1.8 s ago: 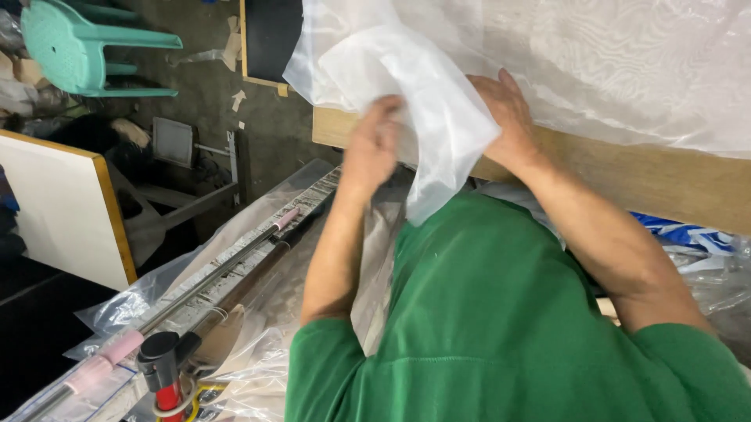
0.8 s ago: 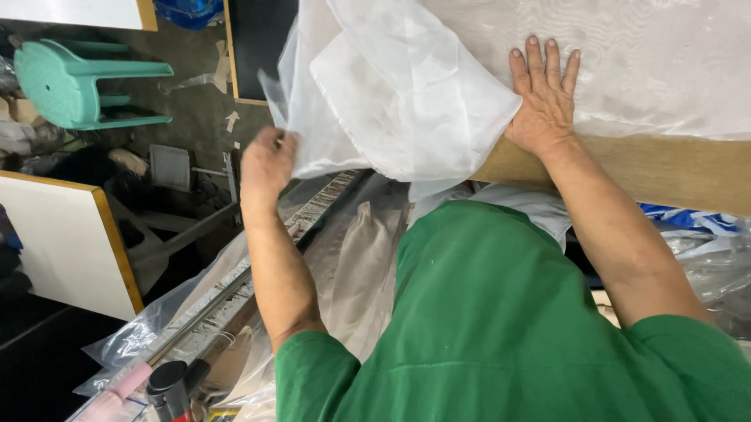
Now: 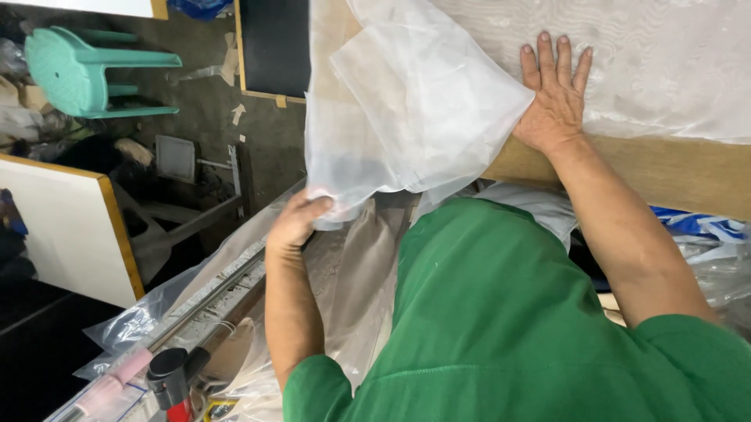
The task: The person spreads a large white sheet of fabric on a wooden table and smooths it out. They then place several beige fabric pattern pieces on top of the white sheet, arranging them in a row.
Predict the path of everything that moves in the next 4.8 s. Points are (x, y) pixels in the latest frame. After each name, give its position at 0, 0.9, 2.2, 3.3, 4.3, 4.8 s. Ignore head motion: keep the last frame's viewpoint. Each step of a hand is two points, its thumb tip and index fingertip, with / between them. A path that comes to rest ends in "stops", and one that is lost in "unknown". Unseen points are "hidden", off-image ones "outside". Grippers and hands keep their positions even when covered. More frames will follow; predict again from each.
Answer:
large sheer white fabric sheet: (505, 70) (508, 69) (492, 66) outside outside outside
left hand: (329, 203)/(330, 196) (361, 136)/(357, 134) (451, 126)/(444, 98) (445, 95)/(425, 55) (626, 104)/(620, 61) (637, 113)/(628, 73)
right hand: (495, 104)/(525, 42) (501, 111)/(526, 45) (482, 141)/(478, 127) (456, 185)/(459, 198) outside outside

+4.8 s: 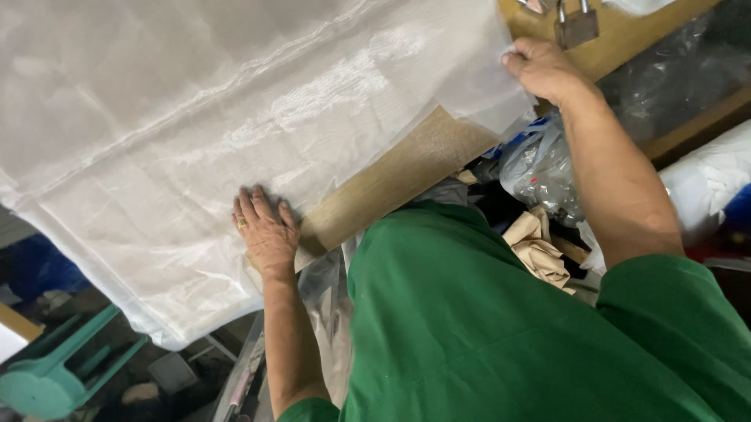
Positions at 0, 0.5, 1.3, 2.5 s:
large sheer white fabric sheet: (235, 123) (250, 139) (226, 105) (237, 113)
left hand: (282, 201)/(255, 186) (303, 213)/(295, 205) (309, 209)/(297, 202) (150, 260)/(121, 270)
right hand: (505, 57)/(501, 65) (503, 69)/(504, 72) (495, 61)/(507, 59) (296, 26)/outside

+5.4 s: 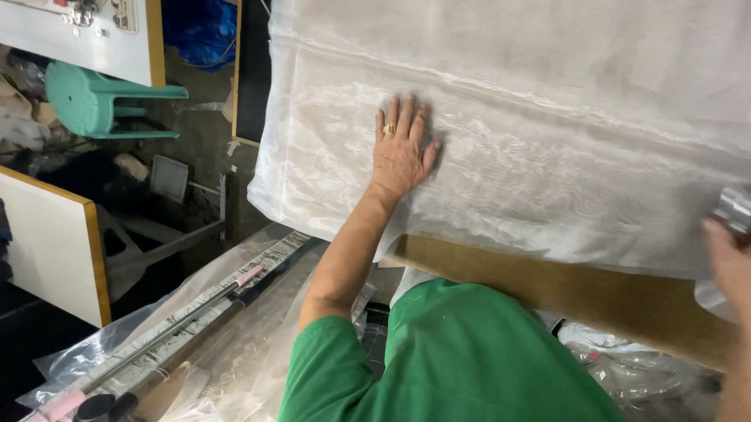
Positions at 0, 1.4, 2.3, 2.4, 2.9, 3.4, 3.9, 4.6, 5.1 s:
large sheer white fabric sheet: (505, 117) (505, 117) (425, 51) (448, 65) (503, 92) (503, 103) stops
small silver and copper padlock: (732, 216) (343, 55) stops
small silver and copper padlock: (737, 199) outside outside stops
left hand: (439, 141)/(426, 105) (416, 143)/(406, 107) (446, 156)/(429, 117) (466, 167)/(453, 123) (749, 196)/outside outside (722, 281)/outside (549, 260)/(563, 232) (408, 220)/(387, 195)
right hand: (705, 220)/(711, 233) outside (662, 160)/(689, 146) outside outside outside outside (718, 291)/outside (705, 264)/outside

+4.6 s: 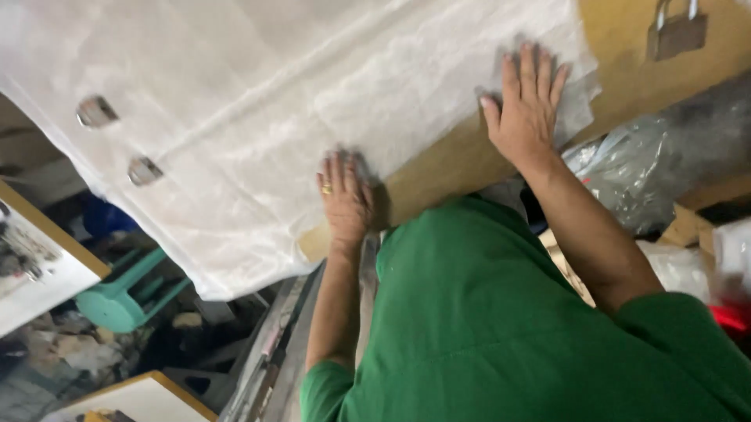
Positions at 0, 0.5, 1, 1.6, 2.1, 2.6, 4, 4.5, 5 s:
left hand: (365, 183)/(352, 155) (258, 241)/(234, 235) (266, 243)/(234, 246) (254, 249)/(226, 250) (257, 249)/(229, 250) (287, 221)/(256, 216) (433, 166)/(430, 168) (436, 165)/(432, 167) (437, 169)/(433, 174)
right hand: (483, 97)/(506, 55) (442, 91)/(461, 47) unknown

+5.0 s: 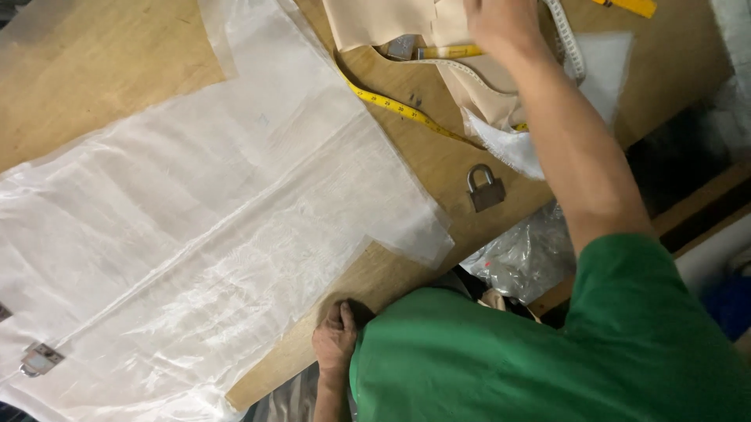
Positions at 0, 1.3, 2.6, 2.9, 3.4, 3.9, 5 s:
yellow and white measuring tape: (446, 70) (511, 33) (560, 97) (560, 97) (574, 121) (613, 191) (613, 191)
stack of beige fabric pieces: (452, 41) (473, 48) (490, 55) (497, 62) (482, 73) (479, 74) (501, 63)
right hand: (465, 13)/(480, 31) (566, 55)/(575, 40) (458, 96)/(464, 95) (426, 96)/(455, 68) unknown

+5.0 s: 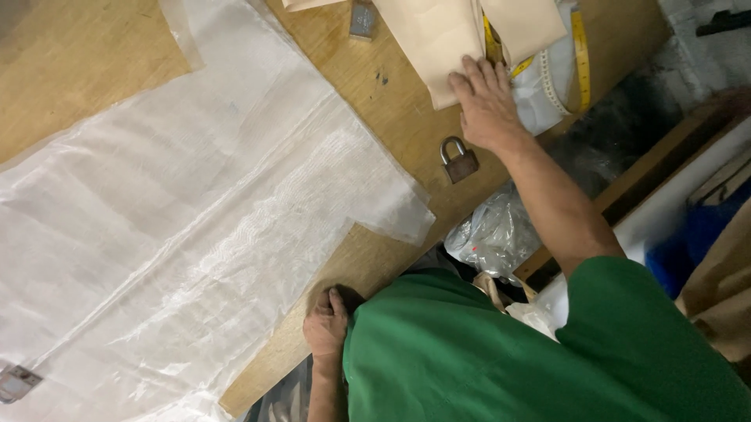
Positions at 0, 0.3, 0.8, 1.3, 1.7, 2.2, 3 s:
stack of beige fabric pieces: (458, 35) (450, 35) (427, 54) (390, 83) (240, 247) (246, 251) (252, 253)
left hand: (333, 293)/(334, 295) (333, 294)/(334, 294) (336, 293)/(337, 292) (306, 255)/(326, 229) (204, 298)/(248, 267) (222, 326)/(230, 306) (238, 398)/(250, 392)
right hand: (467, 108)/(453, 71) (459, 83)/(455, 73) unknown

